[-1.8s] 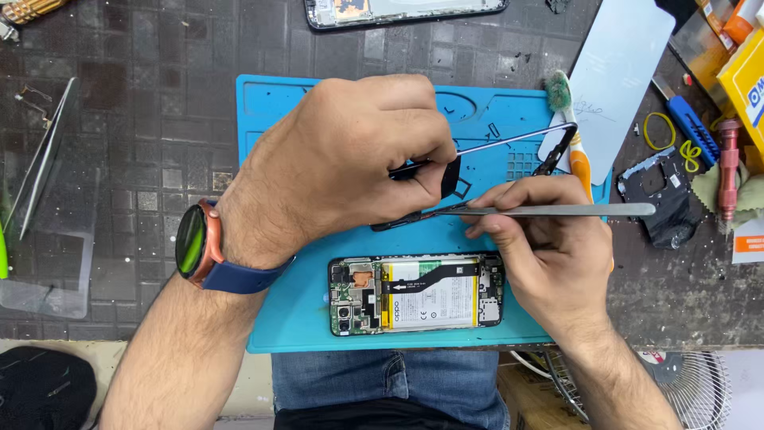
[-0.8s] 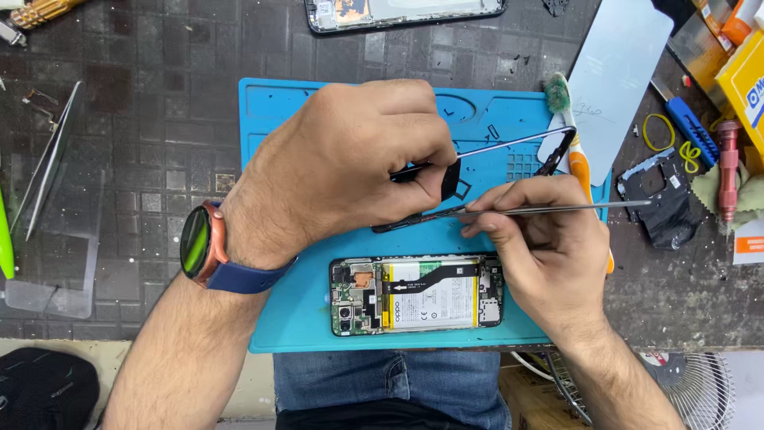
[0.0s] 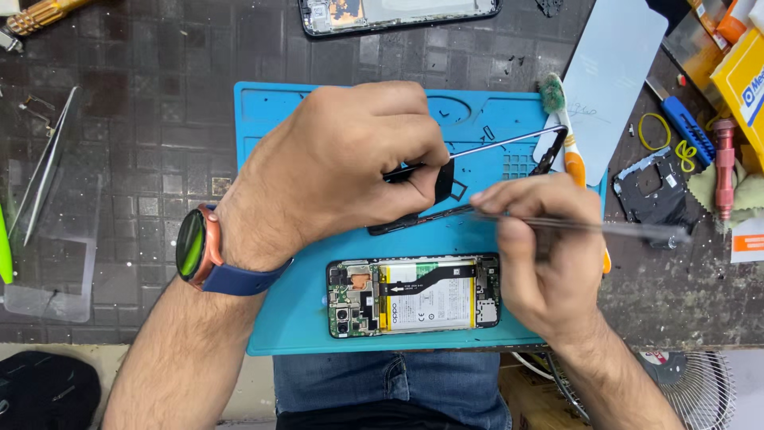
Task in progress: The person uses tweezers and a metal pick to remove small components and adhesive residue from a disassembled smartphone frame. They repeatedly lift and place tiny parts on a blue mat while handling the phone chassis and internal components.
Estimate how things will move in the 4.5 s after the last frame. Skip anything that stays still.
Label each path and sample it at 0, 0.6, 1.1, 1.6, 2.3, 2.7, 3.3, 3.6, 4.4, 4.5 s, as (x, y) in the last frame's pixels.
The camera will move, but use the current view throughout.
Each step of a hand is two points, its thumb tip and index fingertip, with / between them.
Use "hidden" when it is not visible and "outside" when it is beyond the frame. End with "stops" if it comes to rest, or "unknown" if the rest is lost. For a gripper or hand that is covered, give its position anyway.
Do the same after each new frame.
long steel tweezers: (573, 225) (459, 246) (463, 234) (465, 230) (468, 230) (571, 253) (517, 240) (515, 234) (540, 203) (546, 196)
right hand: (509, 215)/(521, 206) (456, 243)/(435, 219) (468, 231)/(435, 212) (459, 226)/(440, 209) (453, 222)/(440, 207) (508, 206)/(511, 195) (470, 226)/(474, 220) (471, 222)/(478, 218) (497, 214)/(511, 194) (498, 213)/(521, 182)

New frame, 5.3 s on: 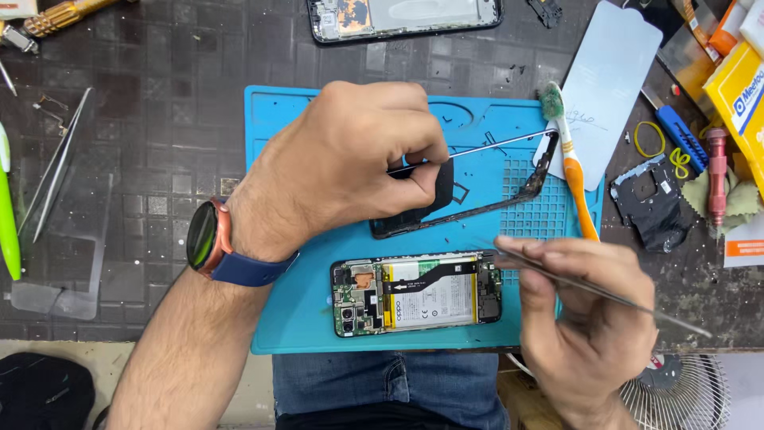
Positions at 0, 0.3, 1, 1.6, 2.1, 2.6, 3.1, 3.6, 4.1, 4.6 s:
black phone frame with blue rim: (460, 184) (463, 185) (464, 185) (464, 204) stops
long steel tweezers: (594, 290) (555, 299) (529, 296) (522, 243) (528, 228) (520, 225) (516, 232) (532, 230) (520, 232) (519, 232)
left hand: (435, 173)/(429, 162) (438, 176)/(431, 165) (436, 176)/(433, 165) (439, 191)/(432, 183) (443, 200)/(427, 199) stops
right hand: (532, 268)/(563, 258) (504, 274)/(534, 265) (493, 274)/(514, 264) (489, 243)/(495, 232) (487, 234)/(493, 221) (483, 230)/(488, 218) (479, 234)/(489, 216) (491, 230)/(498, 224) (486, 233)/(493, 224) (483, 234)/(490, 225)

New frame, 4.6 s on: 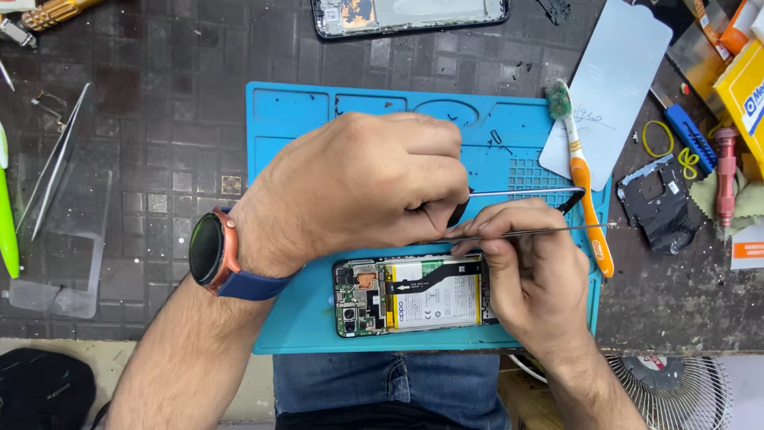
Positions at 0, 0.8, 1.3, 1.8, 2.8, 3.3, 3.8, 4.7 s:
black phone frame with blue rim: (468, 211) (467, 211) (467, 214) (471, 229) (479, 223) (481, 213) (474, 213) (473, 210)
long steel tweezers: (523, 233) (518, 234) (515, 238) (518, 234) (544, 238) (544, 236) (536, 237) (544, 233)
left hand: (448, 206)/(426, 201) (446, 205)/(427, 202) (443, 208)/(425, 205) (449, 215)/(441, 210) (458, 212)/(445, 208) (463, 209)/(440, 206) (457, 210)/(434, 204) (451, 196)/(438, 195)
right hand: (485, 235)/(492, 226) (483, 234)/(488, 228) (483, 234)/(489, 229) (491, 236)/(497, 228) (511, 241)/(536, 225) (501, 238)/(528, 222) (493, 239)/(520, 223) (502, 237)/(534, 222)

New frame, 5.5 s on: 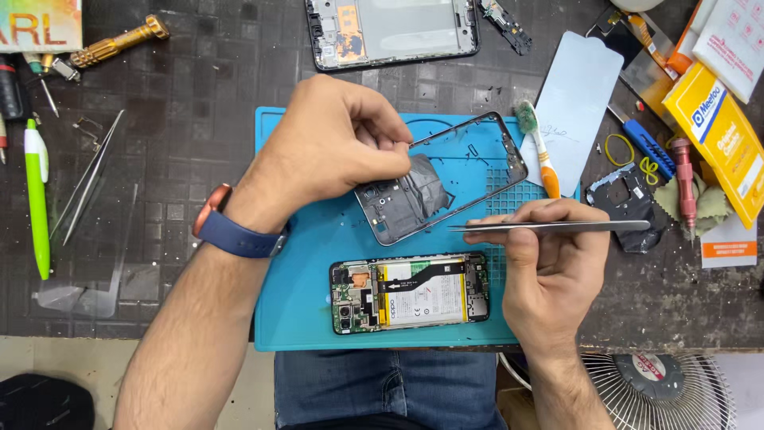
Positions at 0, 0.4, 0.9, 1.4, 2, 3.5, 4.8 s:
black phone frame with blue rim: (438, 179) (456, 168) (467, 162) (470, 173) (465, 184) (470, 191) (468, 182)
long steel tweezers: (549, 227) (589, 248) (597, 261) (567, 282) (522, 258) (504, 280) (549, 243)
left hand: (401, 156)/(402, 144) (401, 145)/(406, 138) (402, 142)/(408, 133) (410, 153)/(415, 148) (420, 163)/(419, 151) (424, 168)/(424, 158) (430, 168)/(428, 156)
right hand: (516, 229)/(542, 211) (574, 252)/(564, 239) (572, 270)/(562, 246) (492, 252)/(534, 238) (459, 241)/(488, 205) (460, 244)/(472, 231) (526, 238)/(519, 224)

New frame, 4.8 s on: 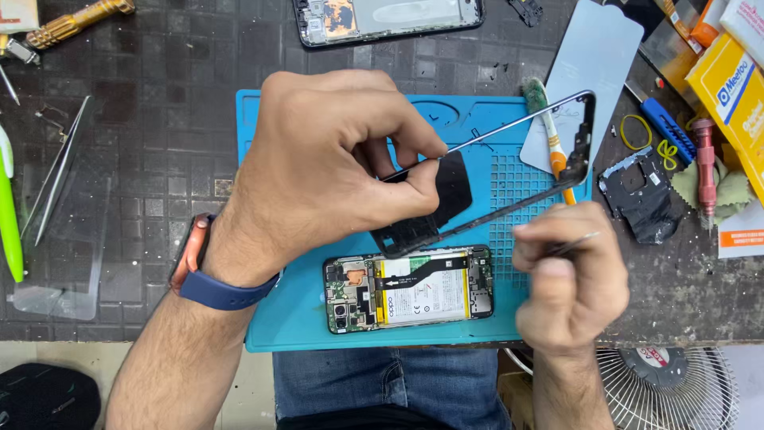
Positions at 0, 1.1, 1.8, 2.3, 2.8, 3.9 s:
black phone frame with blue rim: (473, 180) (443, 182) (445, 185) (443, 182) (442, 183) (451, 203)
long steel tweezers: (563, 247) (520, 212) (515, 206) (516, 214) (510, 217) (514, 195)
left hand: (429, 164)/(426, 149) (417, 173)/(412, 164) (416, 175)/(414, 165) (415, 172)/(413, 166) (416, 172)/(414, 163) (433, 193)/(411, 193)
right hand: (537, 242)/(529, 224) (502, 214)/(506, 203) (503, 206)/(504, 197) (500, 211)/(507, 202) (496, 213)/(497, 204) (494, 199)/(497, 193)

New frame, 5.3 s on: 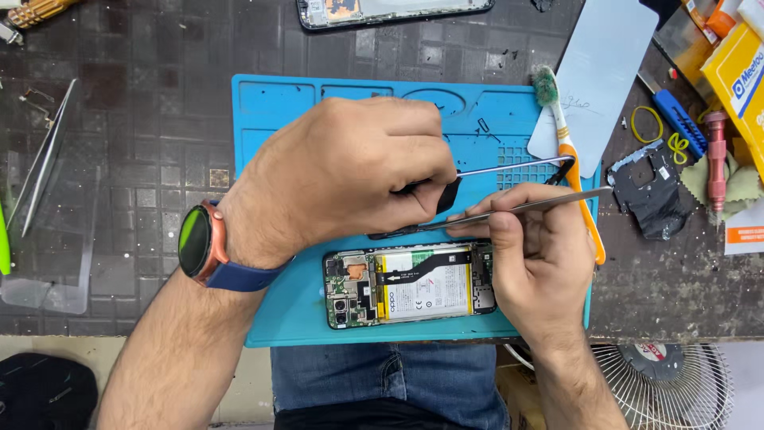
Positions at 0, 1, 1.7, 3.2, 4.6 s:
black phone frame with blue rim: (461, 197) (448, 173) (446, 174) (451, 178) (449, 188)
long steel tweezers: (517, 209) (541, 213) (530, 208) (487, 321) (501, 212)
left hand: (436, 181)/(423, 180) (416, 168)/(408, 155) (419, 167)/(411, 159) (422, 169)/(412, 163) (425, 173)/(410, 169)
right hand: (497, 213)/(506, 201) (518, 214)/(532, 206) (508, 212)/(514, 200) (459, 303)/(483, 299) (484, 214)/(494, 201)

